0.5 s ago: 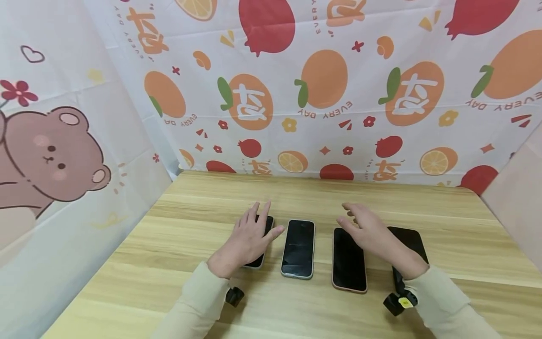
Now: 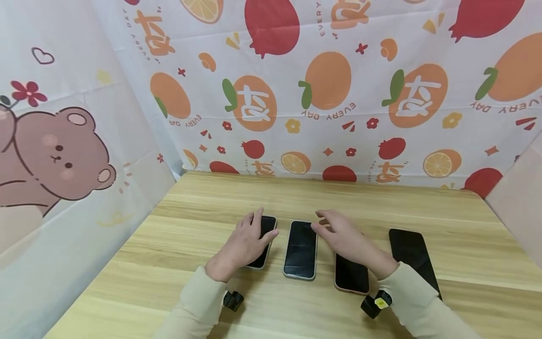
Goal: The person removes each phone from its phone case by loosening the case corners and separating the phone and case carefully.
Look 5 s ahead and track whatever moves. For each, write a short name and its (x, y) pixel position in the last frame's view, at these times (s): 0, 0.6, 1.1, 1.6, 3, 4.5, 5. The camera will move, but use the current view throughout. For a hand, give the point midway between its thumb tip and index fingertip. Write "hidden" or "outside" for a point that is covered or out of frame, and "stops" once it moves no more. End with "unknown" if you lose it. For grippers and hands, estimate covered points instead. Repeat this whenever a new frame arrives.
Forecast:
black-screen phone with silver edge: (264, 241) (264, 241) (259, 242) (259, 241) (271, 233) (312, 249) (312, 246)
light blue phone case: (263, 246) (263, 246) (257, 246) (255, 244) (273, 235) (315, 252) (316, 251)
left hand: (255, 220) (250, 227) (241, 230) (242, 232) (255, 219) (301, 231) (300, 228)
right hand: (300, 219) (273, 225) (254, 237) (255, 240) (275, 224) (318, 218) (318, 214)

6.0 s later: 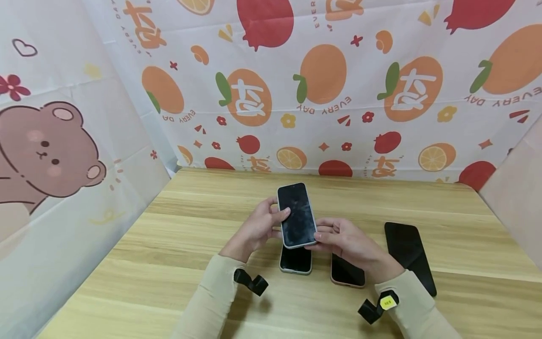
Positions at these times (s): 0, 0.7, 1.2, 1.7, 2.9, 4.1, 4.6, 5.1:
black-screen phone with silver edge: (297, 216) (297, 216) (299, 218) (298, 218) (303, 214) (294, 197) (287, 195) (286, 194)
light blue phone case: (297, 218) (298, 218) (300, 220) (301, 221) (287, 208) (259, 226) (254, 233) (253, 234)
left hand: (275, 205) (277, 208) (279, 208) (281, 211) (277, 205) (237, 216) (234, 224) (231, 231)
right hand: (296, 231) (297, 235) (298, 234) (299, 223) (299, 221) (291, 201) (282, 198) (280, 200)

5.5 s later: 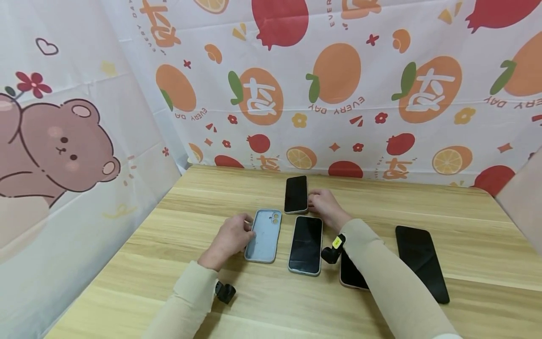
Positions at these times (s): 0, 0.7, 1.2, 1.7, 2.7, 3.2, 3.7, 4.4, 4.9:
black-screen phone with dark edge: (306, 245) (306, 245) (306, 245) (312, 248) (316, 245) (314, 241) (328, 249) stops
light blue phone case: (306, 247) (306, 247) (306, 247) (313, 251) (315, 247) (314, 244) (331, 252) stops
left hand: (238, 229) (248, 216) (271, 218) (281, 224) (290, 223) (292, 223) (304, 228) stops
right hand: (294, 196) (307, 198) (309, 213) (307, 232) (307, 230) (309, 224) (320, 216) (325, 214) (325, 211)

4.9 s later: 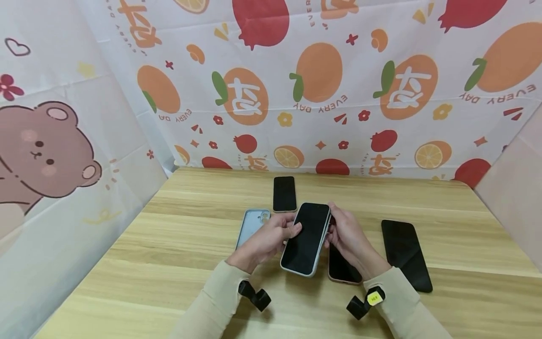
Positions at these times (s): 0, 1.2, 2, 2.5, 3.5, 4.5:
black-screen phone with dark edge: (306, 239) (291, 220) (291, 219) (292, 218) (289, 217) (297, 215)
light blue phone case: (306, 241) (291, 222) (291, 222) (292, 221) (289, 221) (293, 219)
left hand: (292, 224) (272, 209) stops
right hand: (311, 209) (285, 233) (286, 231) (289, 228) (290, 232) (300, 229)

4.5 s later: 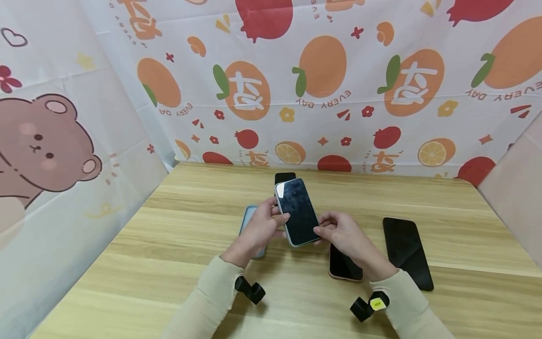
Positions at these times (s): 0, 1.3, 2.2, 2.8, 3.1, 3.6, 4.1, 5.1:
black-screen phone with dark edge: (298, 212) (312, 205) (317, 193) stops
light blue phone case: (295, 217) (292, 220) (294, 243) stops
left hand: (273, 206) (268, 210) (271, 225) (267, 228) (268, 226) (280, 221) (302, 219) (321, 228)
right hand: (301, 226) (313, 210) (315, 194) (313, 197) (315, 195) (323, 197) (342, 218) (339, 243)

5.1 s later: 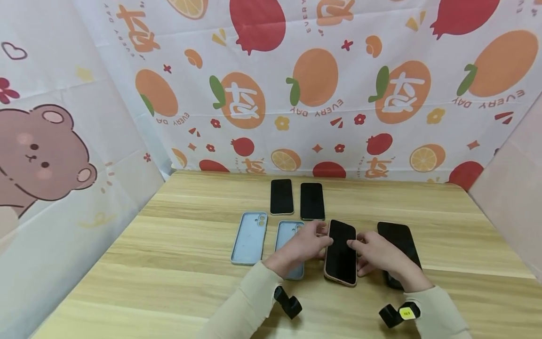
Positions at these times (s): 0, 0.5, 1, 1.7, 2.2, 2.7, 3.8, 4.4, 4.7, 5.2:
phone in pink case: (341, 252) (340, 252) (340, 252) (340, 250) (339, 247) (338, 246) (331, 231) (331, 224) stops
left hand: (316, 232) (325, 238) (327, 235) (325, 233) (324, 232) (324, 232) (313, 218) (312, 214) stops
right hand: (334, 247) (331, 244) (341, 224) (346, 219) (345, 214) (343, 213) (329, 230) (329, 240) stops

